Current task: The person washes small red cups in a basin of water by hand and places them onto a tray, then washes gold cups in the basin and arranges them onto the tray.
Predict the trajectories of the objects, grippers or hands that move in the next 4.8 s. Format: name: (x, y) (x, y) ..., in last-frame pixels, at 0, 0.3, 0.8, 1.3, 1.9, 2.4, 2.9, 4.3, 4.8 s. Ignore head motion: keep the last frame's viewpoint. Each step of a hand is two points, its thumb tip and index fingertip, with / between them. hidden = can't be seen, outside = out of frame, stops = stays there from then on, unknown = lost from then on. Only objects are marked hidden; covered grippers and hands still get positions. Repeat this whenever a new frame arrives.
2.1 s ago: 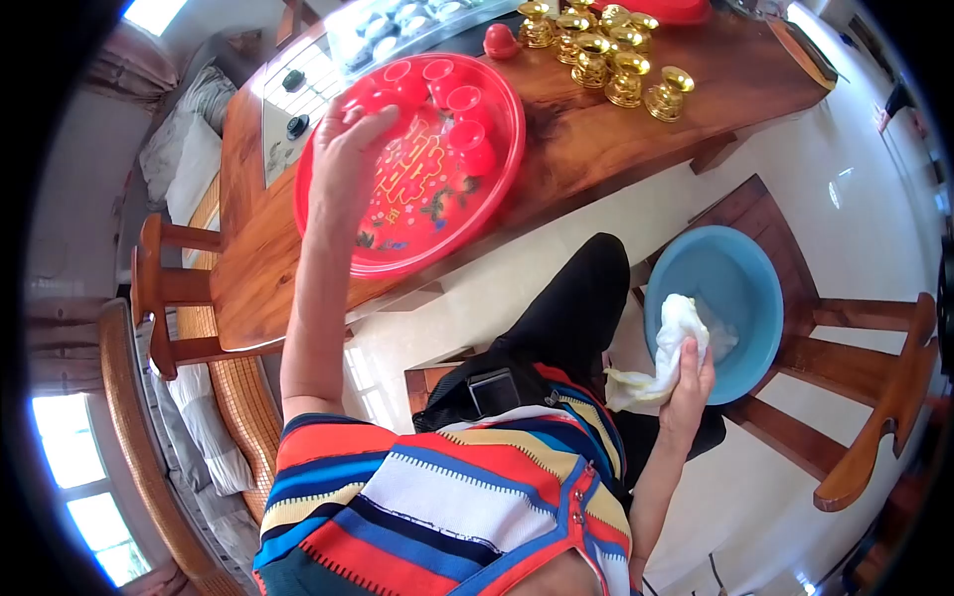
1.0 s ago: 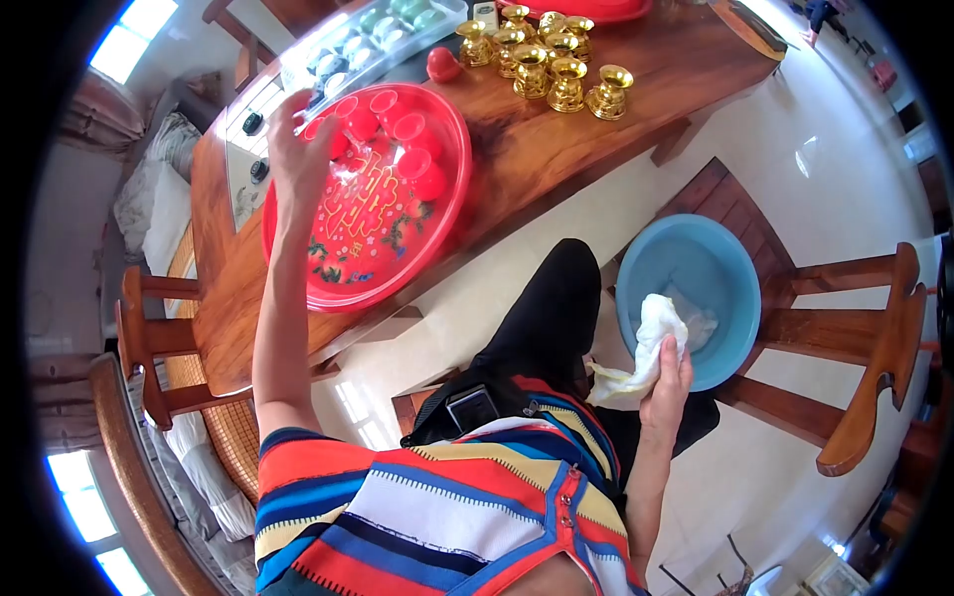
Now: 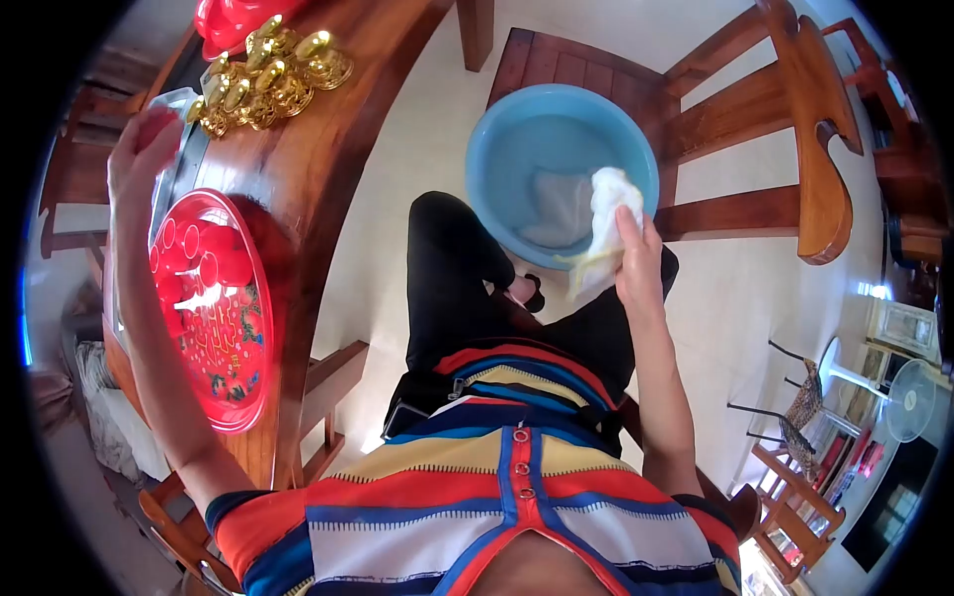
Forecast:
white cloth with yellow edge: (608, 226) (590, 193) (587, 116) (396, 9) (400, 16) stops
small red cup stack: (152, 128) (477, 78) (498, 181) (482, 198) (545, 183) (541, 174) (553, 175) (520, 178) (543, 166)
left hand: (171, 124)/(166, 109) (494, 101)/(492, 73) (515, 174)/(509, 164) (492, 185)/(490, 176) (551, 189)/(546, 169) (545, 160)/(546, 162) (544, 162)/(542, 165) (530, 167)/(521, 167) (545, 160)/(541, 154)
right hand: (622, 208)/(613, 197) (600, 164)/(607, 161) (590, 97)/(595, 87) outside (565, 212)/(563, 209) (547, 177)/(546, 175) (553, 173)/(552, 174) (585, 188)/(592, 182) (591, 193)/(598, 188)

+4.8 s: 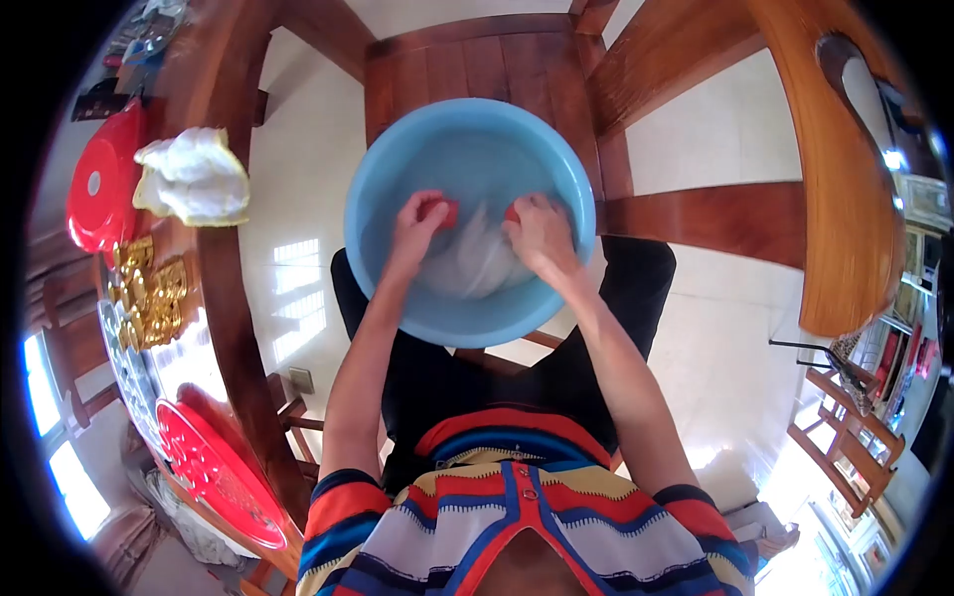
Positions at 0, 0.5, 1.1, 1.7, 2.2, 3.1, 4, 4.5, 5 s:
small red cup stack: (443, 213) (437, 200) (438, 189) (441, 183) (425, 171) hidden (438, 168) (458, 182) (455, 178)
small red cup: (513, 215) (518, 169) (490, 169) (476, 163) (465, 158) (466, 164) (476, 153) (500, 164) (481, 153)
left hand: (443, 205)/(440, 195) (442, 188)/(444, 181) (440, 173)/(440, 165) (436, 166)/(441, 163) (431, 164)/(430, 157) (453, 191)/(447, 177) (457, 180)/(438, 156) (458, 190)/(454, 171) (445, 184)/(441, 172)
right hand: (510, 225)/(517, 213) (511, 179)/(520, 172) (495, 176)/(494, 163) (448, 190)/(440, 157) (462, 175)/(458, 148) (467, 173)/(466, 152) (456, 166)/(464, 143) (491, 168)/(502, 154) (481, 166)/(484, 143)

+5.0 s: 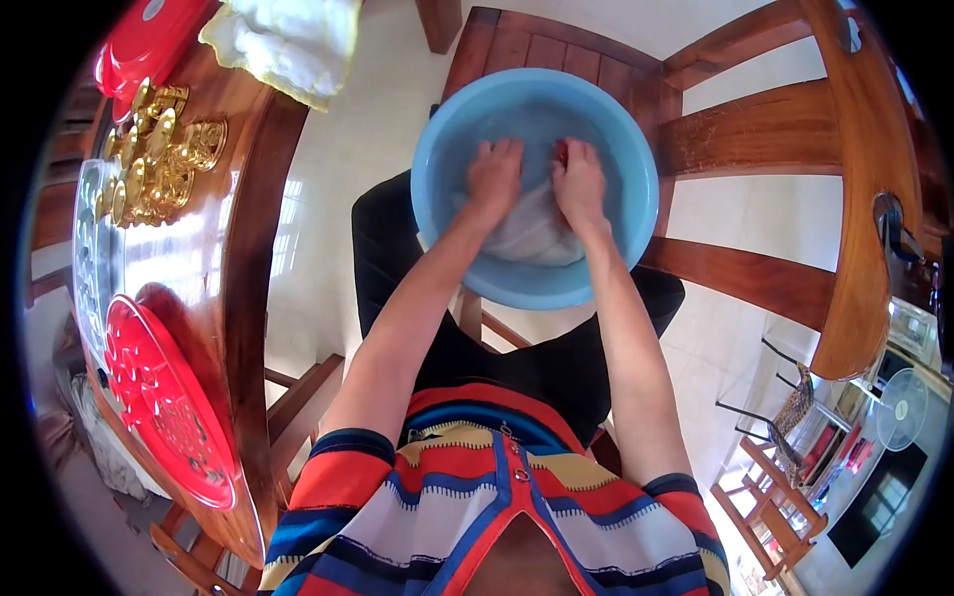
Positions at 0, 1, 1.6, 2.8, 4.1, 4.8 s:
small red cup stack: (528, 164) (530, 155) (509, 143) (527, 155) (533, 170) (543, 190)
small red cup: (566, 217) (566, 217) (562, 203) (542, 145) hidden hidden
left hand: (513, 166)/(515, 153) (538, 165)/(532, 131) (531, 148)/(502, 117) (541, 163)/(530, 135) (541, 187)/(527, 159) (558, 210)/(544, 174)
right hand: (558, 163)/(568, 144) (552, 142)/(567, 132) (560, 211)/(575, 175) (525, 147)/(532, 134) (540, 156)/(551, 144) (558, 177)/(543, 172)

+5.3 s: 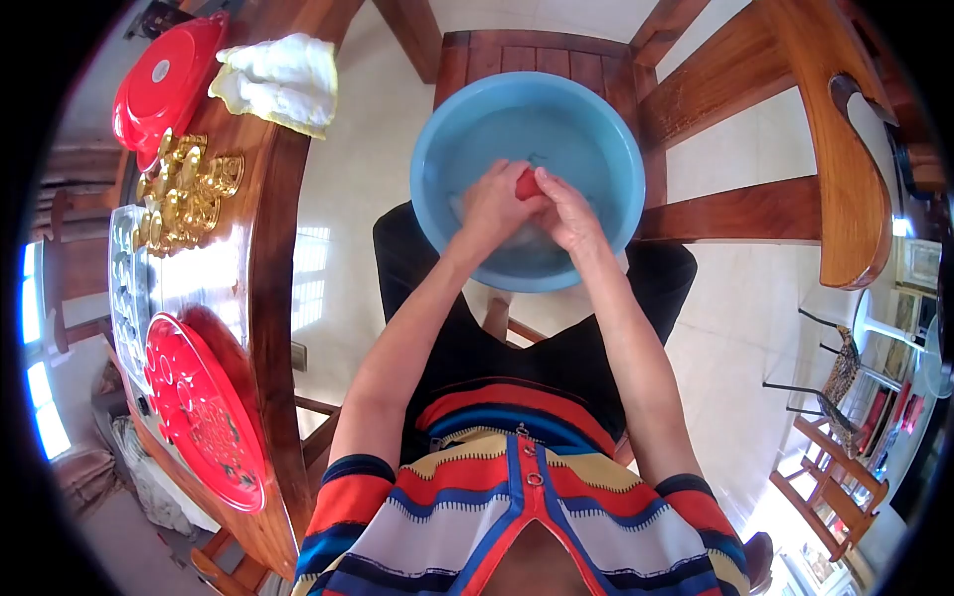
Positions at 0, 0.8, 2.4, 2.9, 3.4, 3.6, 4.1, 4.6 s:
small red cup stack: (528, 185) (510, 170) (525, 169) (536, 178) (550, 191) (558, 198) (149, 427) (180, 390)
left hand: (545, 198)/(531, 167) (521, 185)/(512, 155) (538, 185)/(536, 152) (511, 179)/(512, 163) (532, 194)/(529, 171) (552, 224)/(544, 185) (173, 427)/(155, 412) (195, 400)/(179, 391)
right hand: (540, 169)/(527, 168) (536, 211)/(552, 193) (540, 240)/(543, 236) (540, 241)/(540, 236) (540, 241)/(541, 235) (541, 245)/(545, 233) (535, 246)/(540, 241) (536, 246)/(543, 241)

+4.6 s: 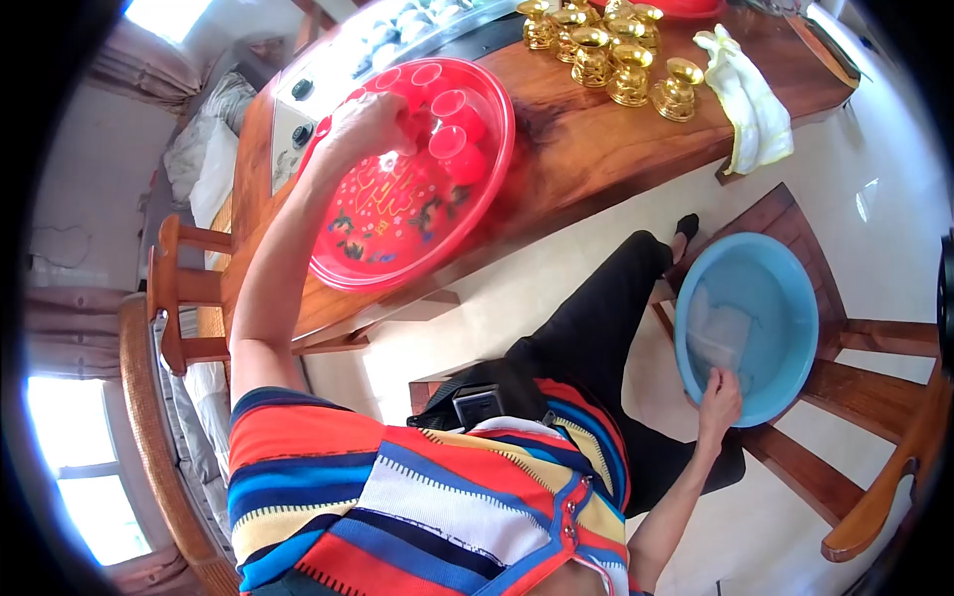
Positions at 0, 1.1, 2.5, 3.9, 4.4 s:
small red cup stack: (405, 125) (378, 138) (369, 158) (363, 178) (370, 188)
left hand: (409, 149)/(399, 124) (383, 165)/(372, 137) (373, 194)/(369, 140) (374, 211)/(361, 181) (373, 209)/(357, 185)

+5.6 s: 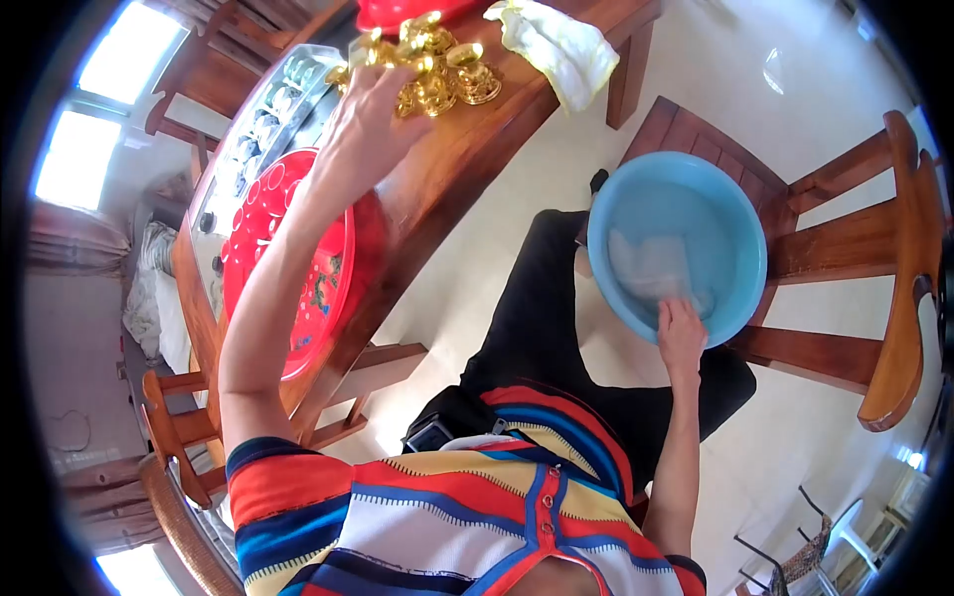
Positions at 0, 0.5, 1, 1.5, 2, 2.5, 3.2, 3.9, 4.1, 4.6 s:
gold cup: (474, 76) (480, 78) (532, 88) (683, 218) (673, 220) (671, 219) (671, 220) (671, 221) (685, 208) (696, 206)
gold cup: (432, 88) (442, 99) (483, 120) (673, 240) (697, 239) hidden hidden (712, 249) (727, 242) (741, 232)
left hand: (428, 120)/(416, 75) (476, 83)/(481, 34) (535, 75)/(515, 41) (681, 206)/(666, 200) (668, 214)/(655, 214) (667, 205)/(657, 205) (670, 232)/(678, 219) (673, 228)/(673, 204) (685, 218)/(687, 193) (691, 218)/(696, 192)
right hand: (665, 305)/(667, 308) (665, 304)/(666, 306) (664, 306)/(666, 307) (661, 309)/(666, 312) (681, 250)/(680, 236) (692, 243)/(694, 240) (687, 254)/(694, 247) (711, 244)/(731, 229) (732, 239)/(749, 225) (736, 240)/(757, 223)

